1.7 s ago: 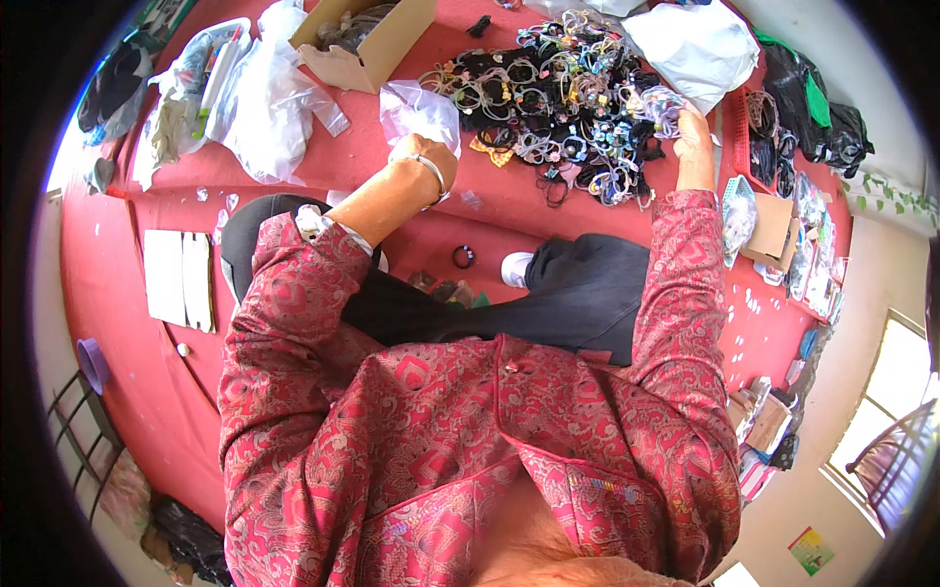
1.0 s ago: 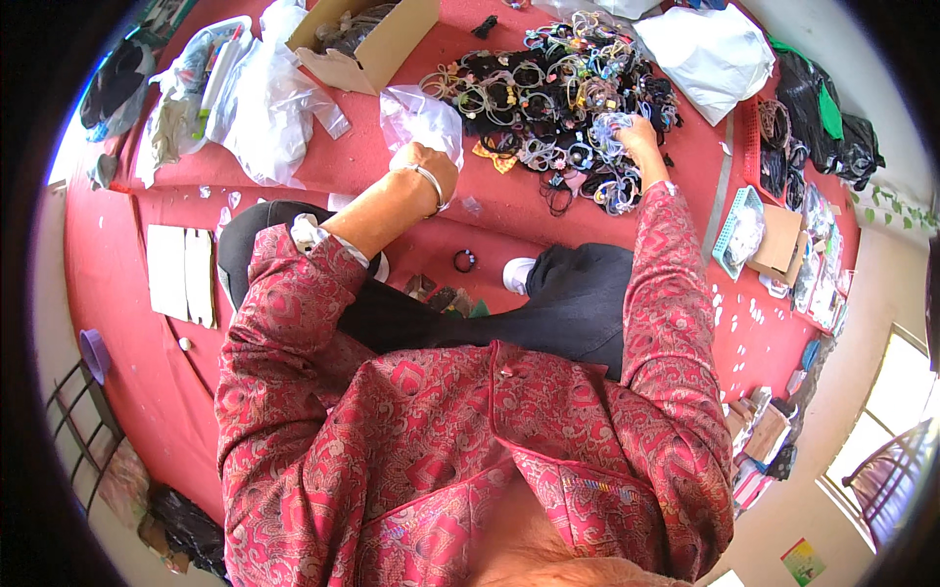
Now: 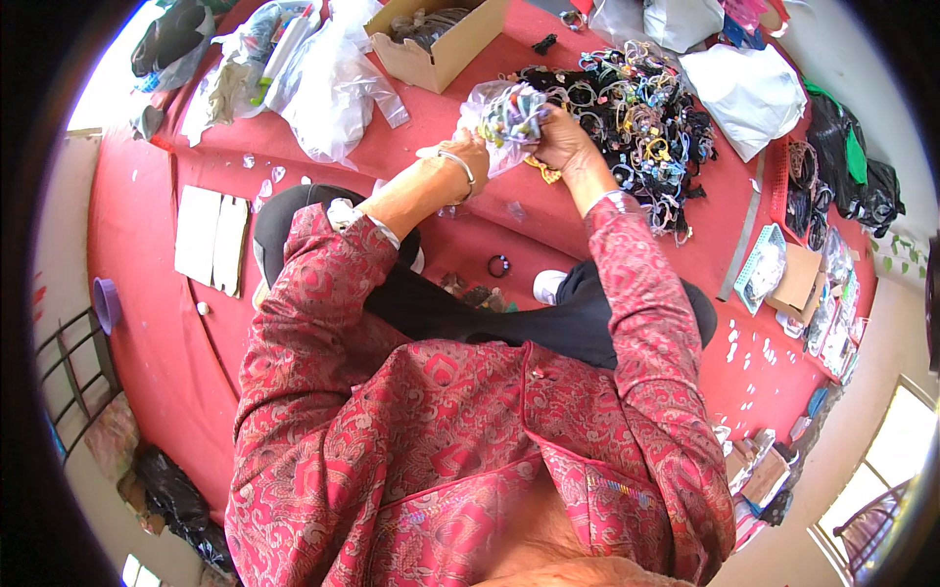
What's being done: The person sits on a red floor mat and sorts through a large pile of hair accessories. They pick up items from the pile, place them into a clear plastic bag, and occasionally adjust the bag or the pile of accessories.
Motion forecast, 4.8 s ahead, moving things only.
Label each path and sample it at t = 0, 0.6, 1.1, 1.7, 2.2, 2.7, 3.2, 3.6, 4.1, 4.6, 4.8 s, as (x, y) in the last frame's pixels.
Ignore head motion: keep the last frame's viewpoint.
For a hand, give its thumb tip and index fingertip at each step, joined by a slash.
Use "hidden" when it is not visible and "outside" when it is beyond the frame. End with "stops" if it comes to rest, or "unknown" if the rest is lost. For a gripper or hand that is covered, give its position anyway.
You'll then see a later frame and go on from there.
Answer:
clear plastic bag: (492, 129) (475, 134) (464, 139) (467, 126) stops
bunch of lavender hair ties: (514, 114) (481, 125) stops
bunch of blue and pink hair ties: hidden hidden hidden hidden hidden hidden (657, 224) (657, 223) (691, 204) (716, 206) (711, 193)
left hand: (478, 179)/(472, 134) (443, 179)/(433, 144) (437, 155)/(410, 139) (502, 225)/(493, 221) (452, 214)/(451, 204) (508, 200)/(507, 185) (552, 221)/(548, 217) (552, 223)/(549, 221) (547, 220)/(543, 217) (544, 218)/(539, 216) (541, 218)/(534, 215)
right hand: (526, 98)/(515, 99) (509, 131)/(507, 122) (502, 114)/(501, 98) (706, 251)/(701, 261) (608, 327)/(602, 330) (669, 249)/(667, 249) (642, 234)/(661, 221) (652, 229)/(657, 223) (682, 205)/(691, 197) (722, 205)/(719, 205) (716, 187)/(712, 187)

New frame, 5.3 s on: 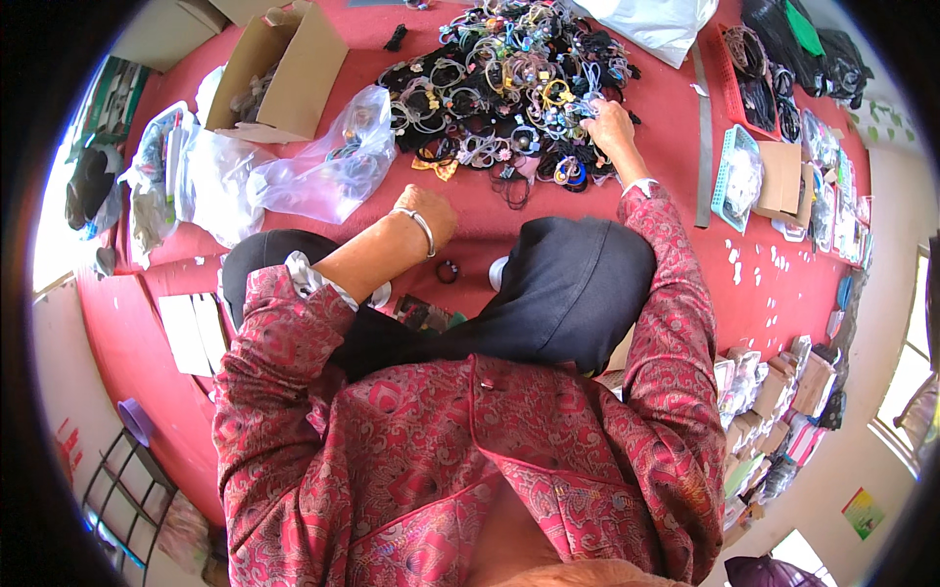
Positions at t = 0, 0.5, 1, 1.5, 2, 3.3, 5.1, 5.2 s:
clear plastic bag: (335, 164) (335, 164) (335, 164) (335, 164) (335, 164) (333, 184) (254, 214) (253, 215)
bunch of blue and pink hair ties: (590, 110) (628, 92) (554, 51) (407, 65) (303, 83) (361, 144) hidden hidden
left hand: (436, 225)/(433, 223) (433, 228)/(432, 225) (493, 130)/(460, 78) (351, 63)/(407, 50) (232, 79)/(287, 56) (289, 222)/(290, 205) (361, 158)/(362, 144) (364, 148)/(366, 130)
right hand: (588, 120)/(593, 107) (643, 96)/(638, 90) (578, 33)/(565, 32) (416, 65)/(423, 62) (308, 54)/(296, 65) (375, 100)/(374, 87) (536, 74)/(533, 79) (528, 72)/(524, 78)

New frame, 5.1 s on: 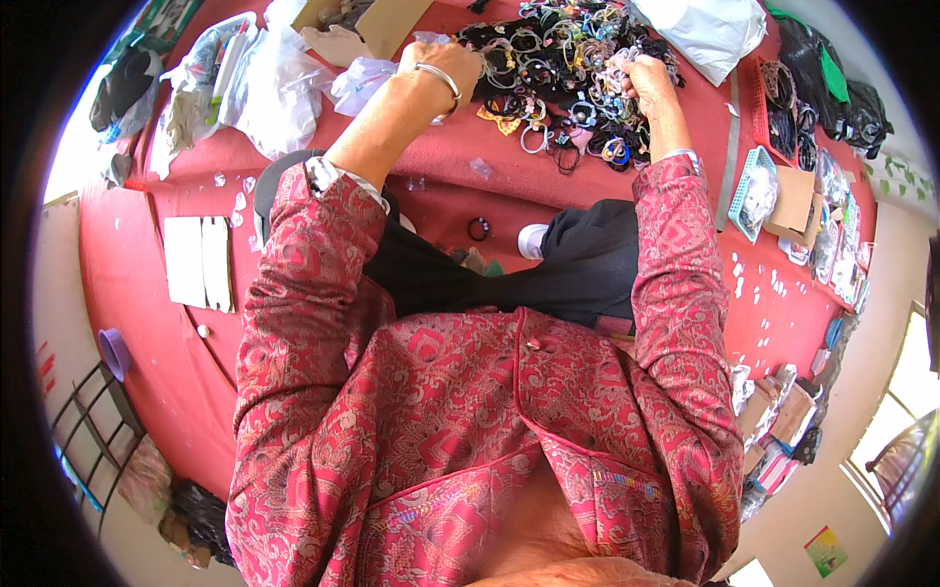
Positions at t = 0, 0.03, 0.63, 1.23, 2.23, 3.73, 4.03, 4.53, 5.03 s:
bunch of white and gray hair ties: (621, 66) (623, 59) (549, 54) (489, 24) (469, 16) (468, 12) (474, 10) (532, 27) (524, 46)
left hand: (458, 82)/(458, 72) (464, 73)/(465, 61) (510, 28)/(546, 51) (485, 1)/outside outside (465, 0)/(481, 2) (481, 5)/(494, 10) (523, 39)/(537, 38) (530, 56)/(541, 57)
right hand: (613, 59)/(607, 63) (609, 54)/(603, 59) (558, 42)/(549, 44) (540, 131)/(552, 133) (560, 86)/(554, 90) (544, 104)/(553, 109) (593, 78)/(593, 78) (569, 25)/(563, 20) (526, 57)/(519, 47)

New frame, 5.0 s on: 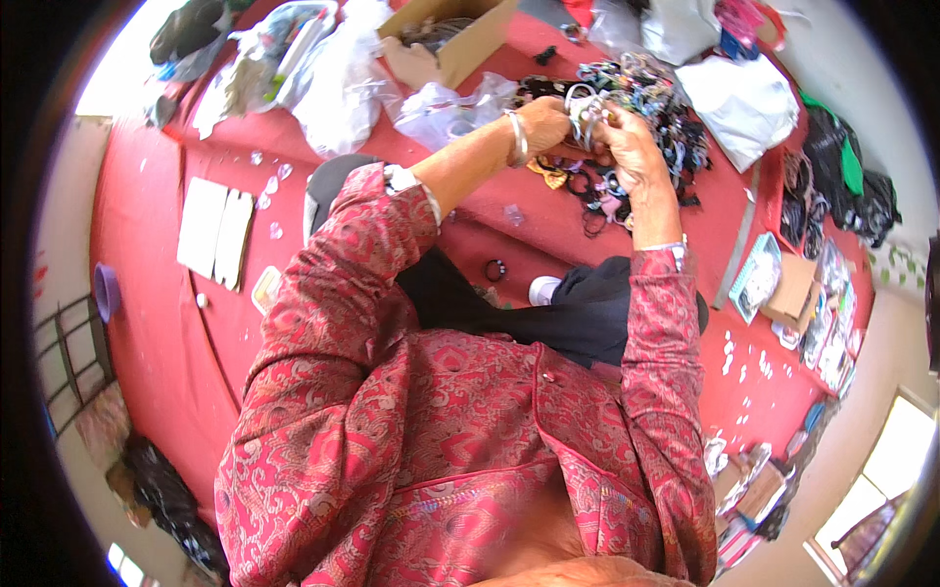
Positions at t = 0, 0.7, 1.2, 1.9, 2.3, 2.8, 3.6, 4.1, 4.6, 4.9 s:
clear plastic bag: (452, 113) (452, 113) (461, 121) (442, 125) stops
bunch of white and gray hair ties: (586, 114) (583, 123) (553, 133) (473, 114) (489, 110) (438, 127) stops
left hand: (590, 125)/(598, 128) (540, 88)/(561, 91) (411, 94)/(408, 95) (418, 70)/(424, 81) (416, 78)/(422, 85) (413, 77)/(420, 74) (514, 253)/(512, 241) (502, 229)/(509, 219) (522, 220)/(520, 217) (532, 211)/(532, 210)
right hand: (587, 126)/(583, 114) (585, 110)/(571, 111) (559, 120)/(558, 120) (477, 103)/(469, 101) (487, 102)/(479, 99) (461, 141)/(468, 141) (541, 109)/(541, 103) (533, 112)/(534, 110) (643, 128)/(642, 127) (651, 119)/(644, 119)

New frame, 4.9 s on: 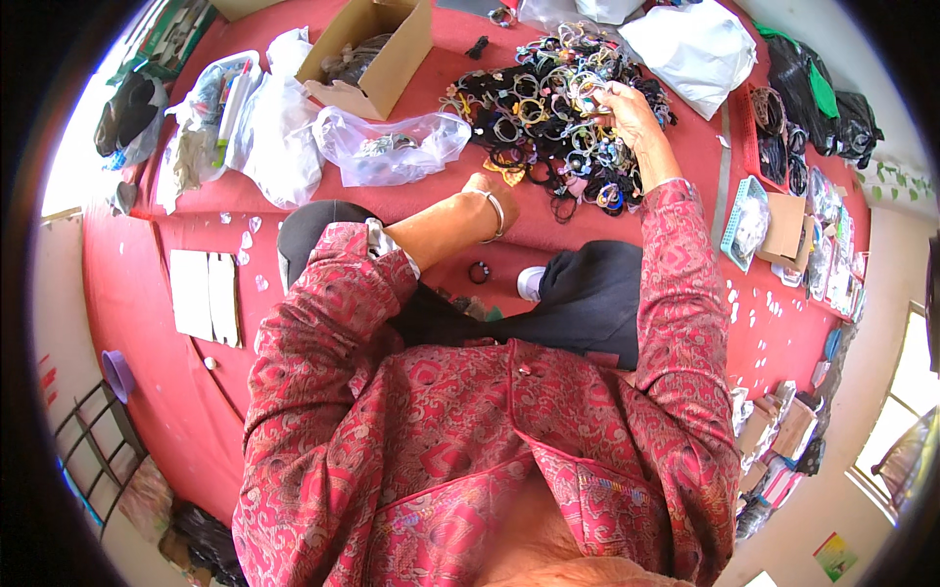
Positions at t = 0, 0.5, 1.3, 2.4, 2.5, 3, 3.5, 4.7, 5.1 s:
bunch of pale pink hair ties: (593, 92) (548, 77) (402, 140) hidden hidden hidden hidden hidden hidden
bunch of yellow hair ties: hidden hidden hidden (591, 131) (598, 131) (628, 118) (616, 120) (568, 105) (552, 112)
left hand: (493, 218)/(493, 215) (503, 203)/(506, 192) (491, 239)/(494, 225) (480, 234)/(480, 230) stops
right hand: (598, 92)/(591, 93) (558, 75)/(548, 74) (412, 137)/(410, 130) (592, 138)/(594, 137) (600, 133)/(604, 132) (628, 117)/(622, 117) (632, 117)/(634, 118) (574, 102)/(567, 98) (554, 101)/(545, 97)

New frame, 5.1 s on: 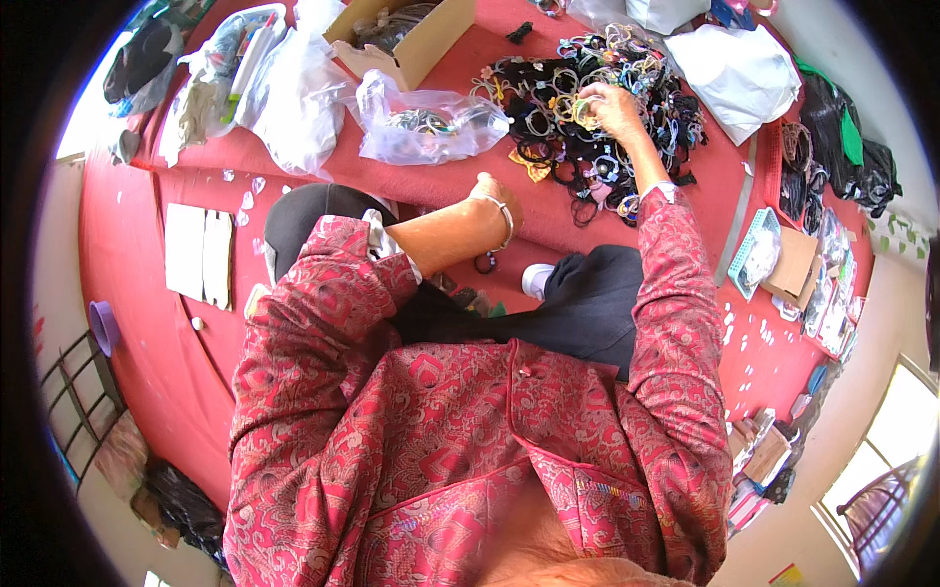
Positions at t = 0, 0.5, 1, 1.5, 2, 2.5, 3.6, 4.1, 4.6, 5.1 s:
bunch of yellow hair ties: (586, 112) (573, 105) (617, 76) (443, 103) (449, 137) stops
bunch of gray hair ties: hidden hidden hidden hidden hidden hidden (475, 95) (498, 74) (556, 95) (590, 93)
left hand: (495, 228)/(494, 222) (493, 237)/(494, 224) (522, 243)/(532, 215) (490, 265)/(503, 228) (489, 237)/(490, 224) (487, 236)/(491, 226) (497, 261)/(492, 231) (494, 238)/(495, 227) stops
right hand: (589, 101)/(581, 96) (586, 94)/(584, 89) (629, 67)/(612, 68) (456, 89)/(445, 91) (460, 118)/(460, 103) (538, 124)/(543, 119) (476, 112)/(477, 106) (513, 79)/(509, 83) (551, 102)/(557, 104) (589, 90)/(587, 92)

